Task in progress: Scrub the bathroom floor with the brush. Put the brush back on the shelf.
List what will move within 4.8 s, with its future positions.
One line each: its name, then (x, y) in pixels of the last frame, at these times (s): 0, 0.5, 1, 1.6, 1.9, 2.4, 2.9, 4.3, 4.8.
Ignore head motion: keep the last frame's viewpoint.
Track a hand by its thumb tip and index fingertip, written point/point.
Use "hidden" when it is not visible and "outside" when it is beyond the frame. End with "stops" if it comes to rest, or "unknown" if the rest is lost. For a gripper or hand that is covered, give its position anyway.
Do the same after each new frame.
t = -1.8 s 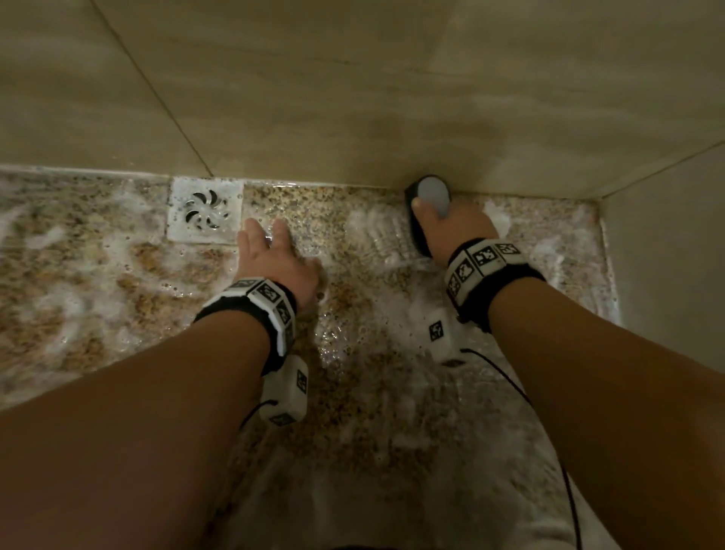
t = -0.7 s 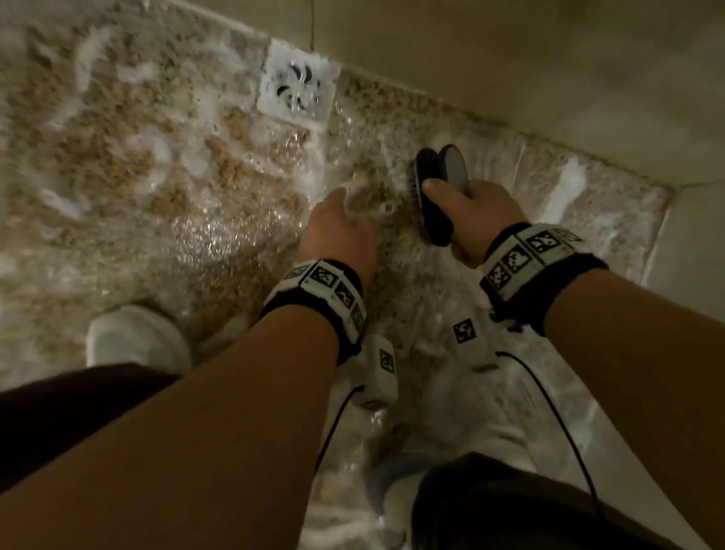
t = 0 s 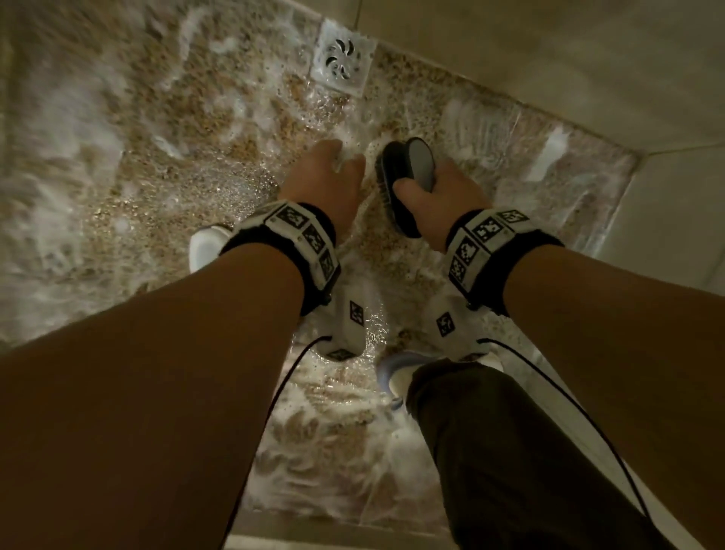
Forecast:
black and gray scrub brush: (406, 185) (470, 160) hidden hidden hidden hidden hidden hidden hidden
left hand: (359, 145)/(337, 135) (380, 11)/(344, 66) unknown
right hand: (397, 176)/(423, 171) (483, 135)/(506, 140) unknown

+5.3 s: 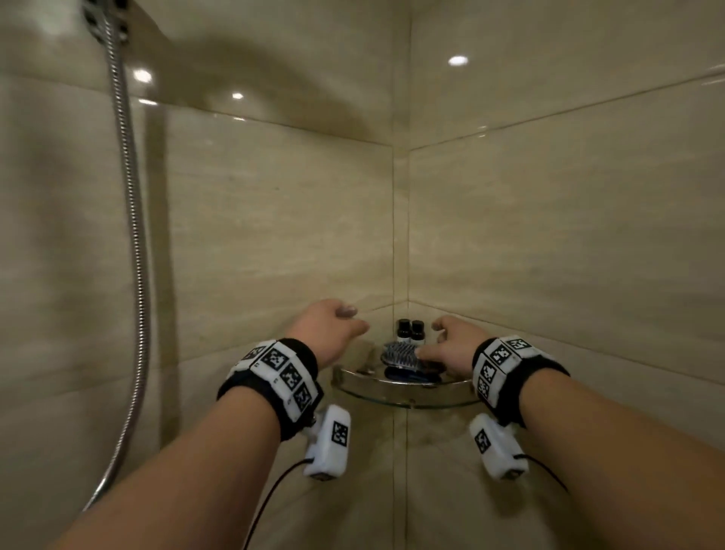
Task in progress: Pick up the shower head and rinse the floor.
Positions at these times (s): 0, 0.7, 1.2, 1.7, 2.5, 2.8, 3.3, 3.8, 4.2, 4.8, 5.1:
chrome handheld shower head with hose: hidden outside outside outside outside outside outside (592, 407) outside outside outside
left hand: (369, 320)/(356, 311) (194, 189)/(194, 198) (0, 17)/(30, 78) (37, 78)/(43, 115) (34, 72)/(54, 119) (30, 67)/(44, 113) (115, 123)/(106, 153) (287, 377)/(305, 415) outside outside outside
right hand: (412, 348)/(430, 323) (293, 148)/(318, 129) outside outside outside outside (205, 79)/(230, 125) (415, 530)/(445, 489) outside outside outside

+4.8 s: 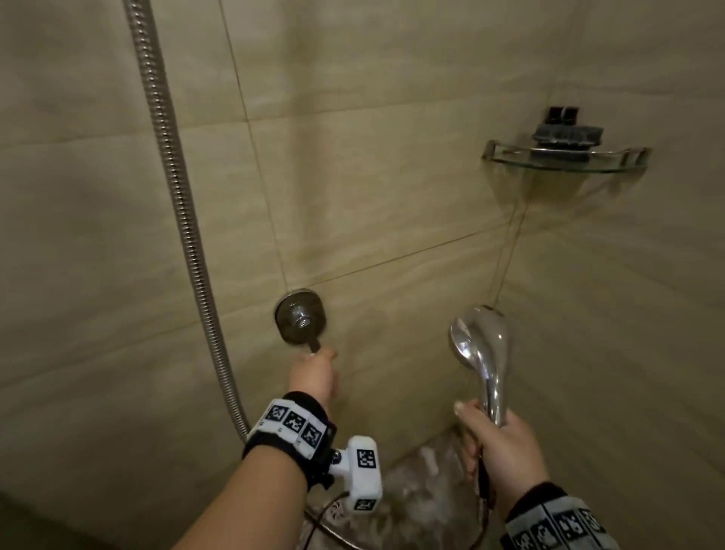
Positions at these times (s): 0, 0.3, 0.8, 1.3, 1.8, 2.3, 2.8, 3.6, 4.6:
chrome handheld shower head with hose: (491, 374) (430, 361) (404, 352) (413, 363) (500, 414) (722, 528) outside outside outside
left hand: (332, 352)/(332, 358) (333, 353)/(319, 362) (327, 360)/(322, 353) (349, 371)/(342, 377) (443, 352)/(471, 378) (540, 430)/(556, 440) (526, 461)/(530, 462) (520, 461)/(539, 462) (526, 475)/(510, 440)
right hand: (453, 409)/(461, 418) (405, 396)/(412, 408) (386, 389)/(390, 405) (396, 402)/(403, 420) (468, 467)/(472, 476) outside outside outside outside

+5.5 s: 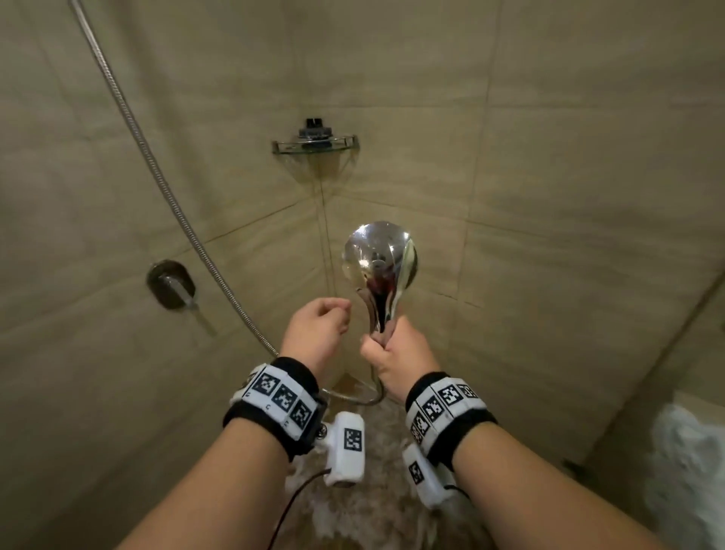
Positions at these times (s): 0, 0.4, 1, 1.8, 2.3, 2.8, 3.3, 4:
chrome handheld shower head with hose: (382, 295) (338, 352) (354, 396) (426, 529) outside outside outside (420, 549)
left hand: (344, 317)/(354, 308) (375, 385)/(366, 387) (394, 433)/(377, 437) outside outside outside (307, 539)/outside (356, 516)/(367, 529)
right hand: (363, 340)/(382, 346) (344, 413)/(358, 403) (372, 459)/(388, 419) outside outside (467, 529)/outside (444, 529)/outside (469, 506)/(455, 541)

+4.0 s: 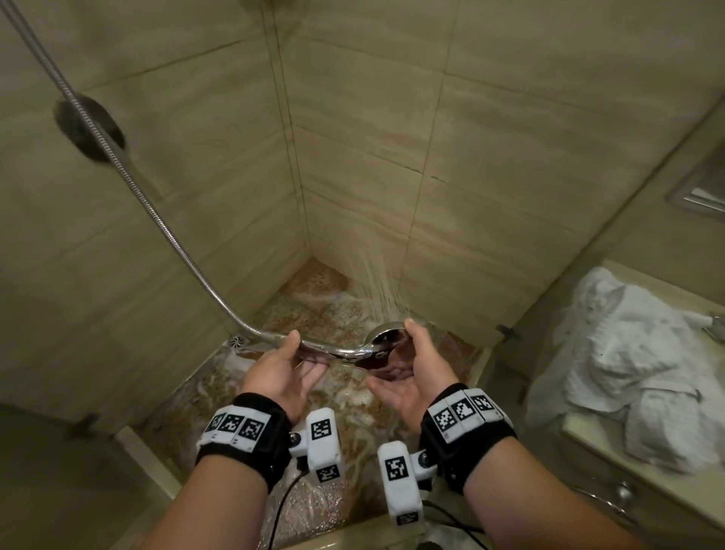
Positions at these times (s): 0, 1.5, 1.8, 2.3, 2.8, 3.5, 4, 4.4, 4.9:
chrome handheld shower head with hose: (356, 355) (383, 376) (401, 387) (414, 400) (427, 407) (430, 409) (430, 407) (428, 407) (441, 374)
left hand: (301, 333)/(311, 342) (352, 354)/(348, 356) (370, 359)/(368, 362) (388, 365)/(383, 369) (403, 372)/(399, 378) (409, 371)/(407, 378) (409, 368)/(405, 375) (408, 368)/(408, 378) (413, 335)/(417, 347)
right hand: (401, 320)/(388, 350) (435, 360)/(411, 383) (453, 377)/(428, 399) (470, 395)/(442, 412) (483, 408)/(448, 427) (484, 412)/(441, 434) (484, 417)/(441, 435) (484, 415)/(435, 438) (453, 414)/(521, 357)

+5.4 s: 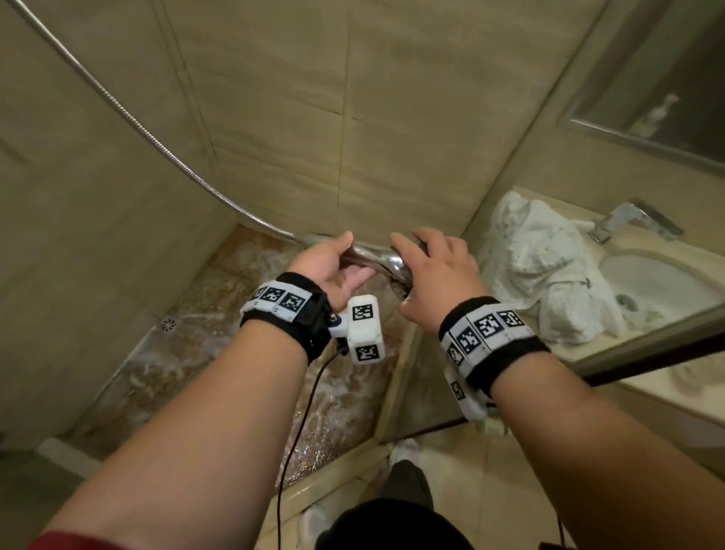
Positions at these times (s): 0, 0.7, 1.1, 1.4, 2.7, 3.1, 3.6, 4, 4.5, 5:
chrome handheld shower head with hose: (383, 259) (379, 249) (370, 265) (361, 276) (339, 313) (355, 297) (362, 285) (355, 298) (312, 332) (303, 358)
left hand: (356, 235)/(365, 245) (321, 244)/(323, 247) (322, 259)/(319, 261) (316, 269)/(313, 271) (299, 300)/(298, 304) (309, 292)/(309, 295) (315, 284)/(316, 288) (306, 296)/(307, 300) (263, 333)/(264, 336) (249, 392)/(238, 391)
right hand: (405, 299)/(396, 233) (401, 288)/(388, 236) (393, 305)/(380, 253) (382, 314)/(372, 263) (358, 360)/(350, 298) (376, 343)/(358, 282) (387, 327)/(366, 269) (374, 345)/(356, 281) (334, 380)/(314, 313) (344, 401)/(316, 336)

